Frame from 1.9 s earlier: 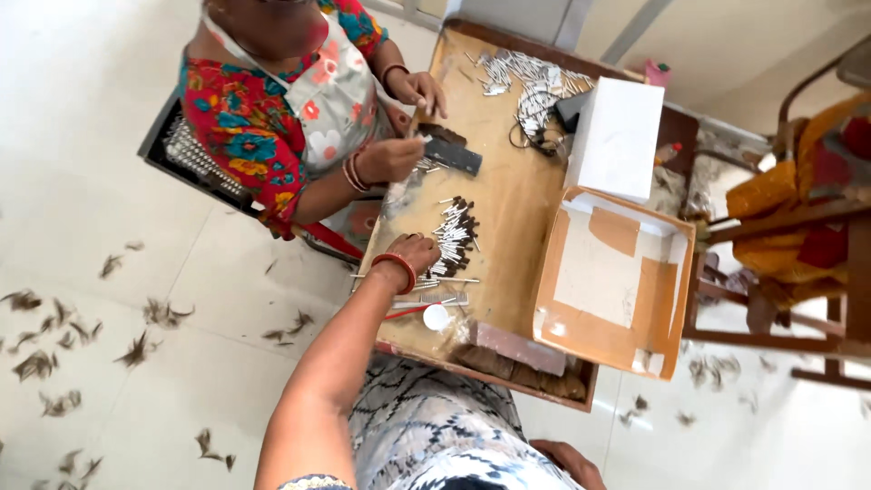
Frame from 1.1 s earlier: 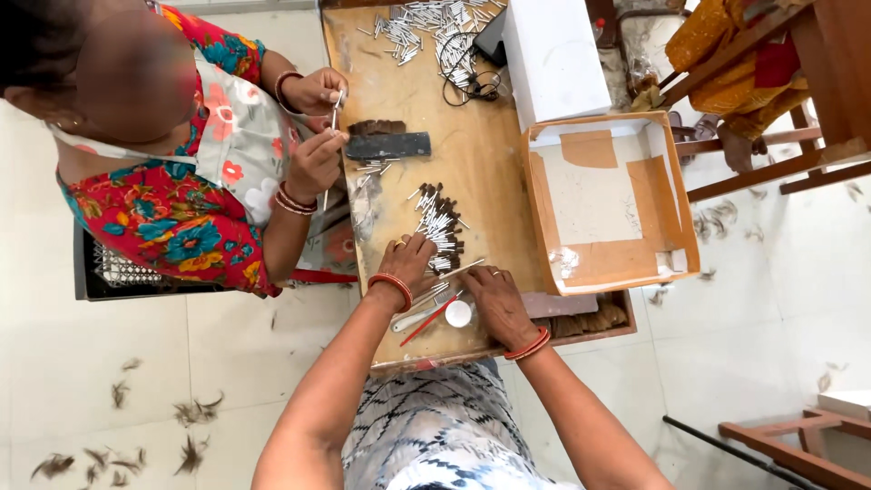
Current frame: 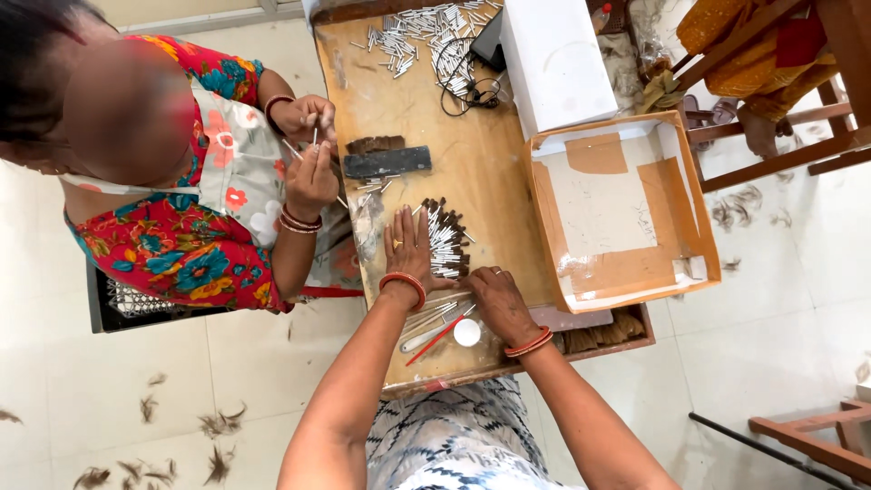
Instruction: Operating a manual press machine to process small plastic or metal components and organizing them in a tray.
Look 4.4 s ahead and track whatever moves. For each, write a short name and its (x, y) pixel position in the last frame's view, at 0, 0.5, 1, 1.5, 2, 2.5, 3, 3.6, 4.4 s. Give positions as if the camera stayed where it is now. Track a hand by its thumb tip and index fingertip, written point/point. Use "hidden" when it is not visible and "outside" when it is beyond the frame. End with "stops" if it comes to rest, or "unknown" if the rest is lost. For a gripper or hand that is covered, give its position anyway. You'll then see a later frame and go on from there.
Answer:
bunch of small metal brush tips with dark bristles: (445, 241) (455, 245) (456, 244) (466, 250) (461, 256) (410, 308) (385, 337) (399, 310) (409, 327)
left hand: (455, 287)/(422, 208) (461, 285)/(438, 212) (458, 267)/(442, 223) (457, 254)/(452, 242) (461, 241)/(473, 249) (410, 288)/(425, 298) (379, 316)/(399, 328) (393, 290)/(411, 299) (406, 308)/(421, 317)
right hand: (476, 295)/(463, 284) (473, 252)/(477, 231) (477, 260)/(484, 262) (485, 264)/(487, 267) (475, 264)/(480, 265) (421, 218)/(440, 225) (404, 222)/(410, 213) (412, 307)/(411, 296) (429, 340)/(429, 323)

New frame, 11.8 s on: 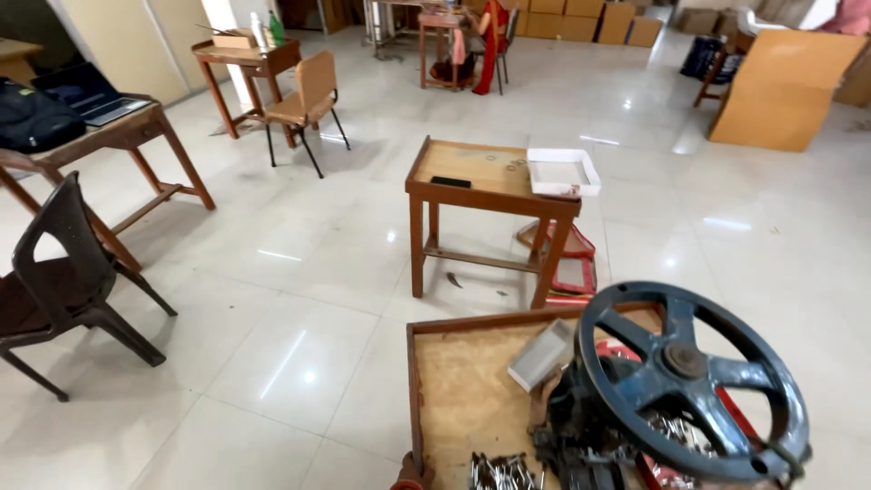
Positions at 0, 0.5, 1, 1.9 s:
blue spoked press flywheel: (687, 370) (687, 370) (687, 370) (666, 378)

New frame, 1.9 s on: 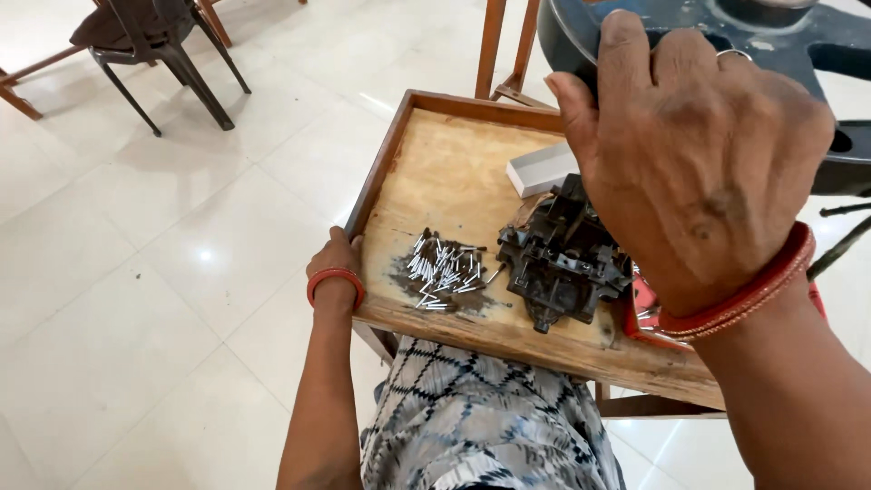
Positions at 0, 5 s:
blue spoked press flywheel: (742, 41) (732, 106)
left hand: (360, 236)/(340, 241) (566, 281)/(561, 271)
right hand: (571, 102)/(636, 34) (857, 169)/outside

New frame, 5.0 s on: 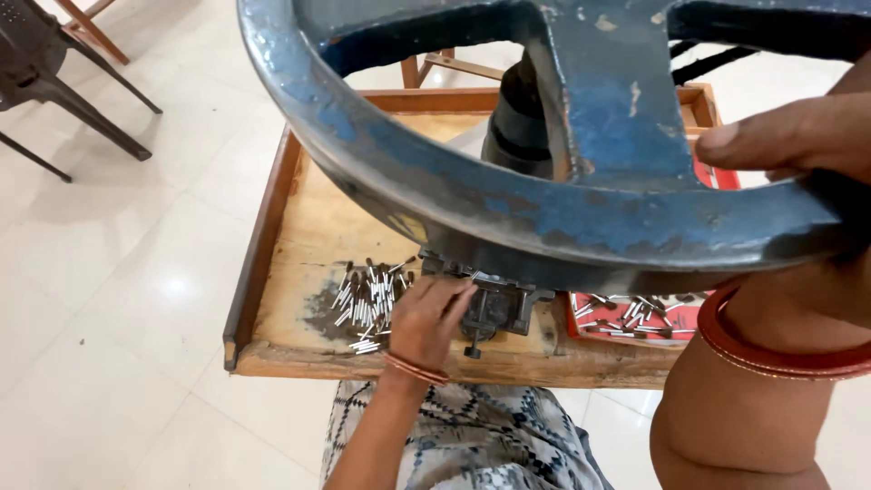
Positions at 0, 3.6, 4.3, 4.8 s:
blue spoked press flywheel: (599, 68) (570, 95) hidden hidden
left hand: (471, 291)/(463, 282) (476, 300)/(473, 277) (497, 334)/(480, 277) (494, 329)/(475, 288)
right hand: (716, 149)/(743, 110) (712, 188)/(717, 167) unknown

